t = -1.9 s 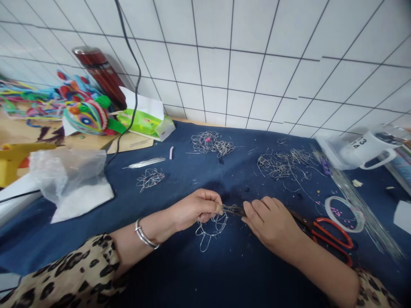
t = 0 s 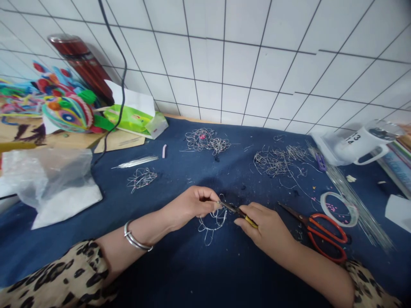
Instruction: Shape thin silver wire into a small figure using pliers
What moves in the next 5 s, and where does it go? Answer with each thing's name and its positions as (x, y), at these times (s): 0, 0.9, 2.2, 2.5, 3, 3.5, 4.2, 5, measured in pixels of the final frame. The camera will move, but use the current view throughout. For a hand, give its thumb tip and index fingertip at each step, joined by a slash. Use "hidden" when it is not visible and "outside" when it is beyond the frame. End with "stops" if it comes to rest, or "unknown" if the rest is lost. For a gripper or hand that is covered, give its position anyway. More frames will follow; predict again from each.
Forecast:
looped silver wire figure: (212, 222) (213, 218) (216, 215) (217, 217) (218, 215) (216, 217) (214, 221) (215, 216)
right hand: (239, 220)/(237, 213) (241, 220)/(240, 211) (238, 220)/(240, 220) (238, 221)/(241, 220) (239, 220)/(241, 220) (240, 223)/(239, 220) (241, 223)/(240, 208) (240, 222)/(243, 225)

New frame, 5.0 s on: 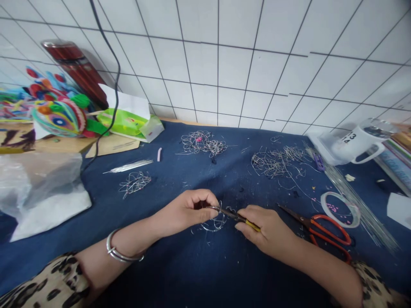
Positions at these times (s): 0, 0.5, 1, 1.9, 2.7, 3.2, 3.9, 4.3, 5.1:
looped silver wire figure: (211, 220) (207, 224) (206, 225) (211, 224) (215, 225) (212, 234) (216, 229) (213, 230) (210, 235)
left hand: (217, 212)/(216, 213) (216, 208)/(222, 211) (215, 205)/(213, 211) (216, 200)/(215, 208) (216, 204)/(218, 211) (217, 209)/(217, 215) (219, 218)/(218, 221) (220, 216)/(216, 225) (220, 218)/(216, 227)
right hand: (238, 225)/(242, 229) (237, 227)/(241, 233) (236, 233)/(237, 232) (239, 230)/(237, 222) (239, 232)/(237, 227) (242, 231)/(239, 227) (240, 227)/(239, 228) (240, 228)/(237, 226) (242, 227)/(238, 216)

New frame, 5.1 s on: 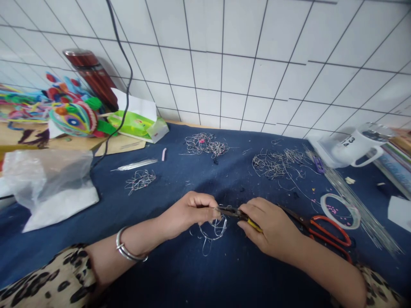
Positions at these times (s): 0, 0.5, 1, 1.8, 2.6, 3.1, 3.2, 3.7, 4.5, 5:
left hand: (222, 213)/(217, 221) (219, 216)/(216, 224) (221, 213)/(219, 222) (218, 209)/(224, 204) (217, 212)/(225, 206) (217, 213)/(225, 208) (217, 211)/(225, 207) (218, 212)/(224, 207) (218, 211)/(223, 206) (220, 208)/(221, 211)
right hand: (243, 223)/(239, 212) (243, 223)/(239, 212) (242, 225)/(242, 224) (240, 225)/(240, 228) (241, 226)/(238, 224) (240, 226)/(247, 235) (240, 226)/(247, 237) (240, 227)/(241, 237) (240, 226)/(237, 225) (241, 225)/(237, 222)

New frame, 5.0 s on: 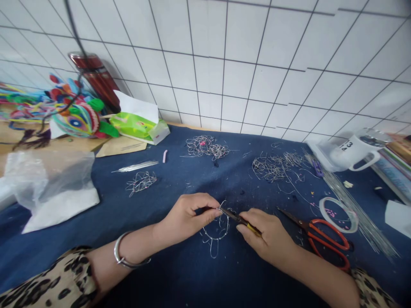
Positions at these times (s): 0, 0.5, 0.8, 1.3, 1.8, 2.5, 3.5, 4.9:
left hand: (220, 211)/(221, 213) (220, 211)/(221, 216) (220, 210)/(222, 217) (219, 205)/(221, 216) (222, 216)/(218, 228) (223, 214)/(222, 216) (223, 217)/(220, 222) (221, 212)/(219, 217)
right hand: (241, 227)/(237, 225) (242, 227)/(237, 221) (243, 226)/(239, 216) (242, 224)/(238, 215) (242, 226)/(238, 216) (242, 223)/(240, 221) stops

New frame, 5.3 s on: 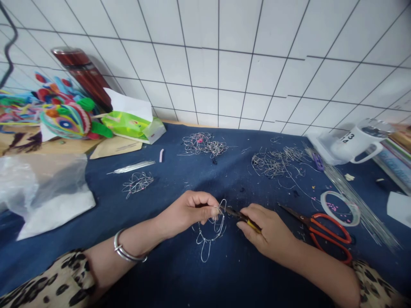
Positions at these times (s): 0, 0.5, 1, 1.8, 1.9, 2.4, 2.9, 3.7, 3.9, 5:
looped silver wire figure: (210, 228) (211, 229) (211, 227) (211, 228) (211, 229) (211, 231) (212, 230) (212, 237) (210, 235) (207, 237)
right hand: (242, 225)/(239, 219) (242, 226)/(239, 220) (242, 226)/(239, 218) (243, 224)/(240, 217) (243, 224)/(240, 217) (240, 226)/(237, 223) (240, 227)/(240, 232) (243, 222)/(239, 215) (243, 221)/(239, 214) (240, 225)/(238, 219)

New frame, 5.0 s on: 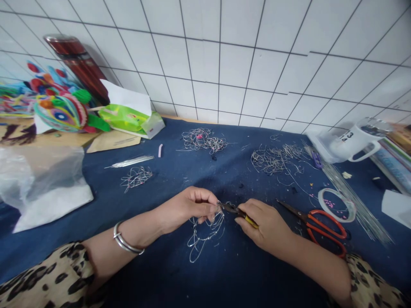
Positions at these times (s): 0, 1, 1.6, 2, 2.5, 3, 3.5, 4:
looped silver wire figure: (207, 230) (208, 231) (212, 229) (212, 227) (213, 227) (214, 220) stops
right hand: (239, 219)/(237, 214) (241, 219)/(239, 214) (240, 220)/(238, 218) (240, 221)/(242, 224) (240, 221)/(239, 220) stops

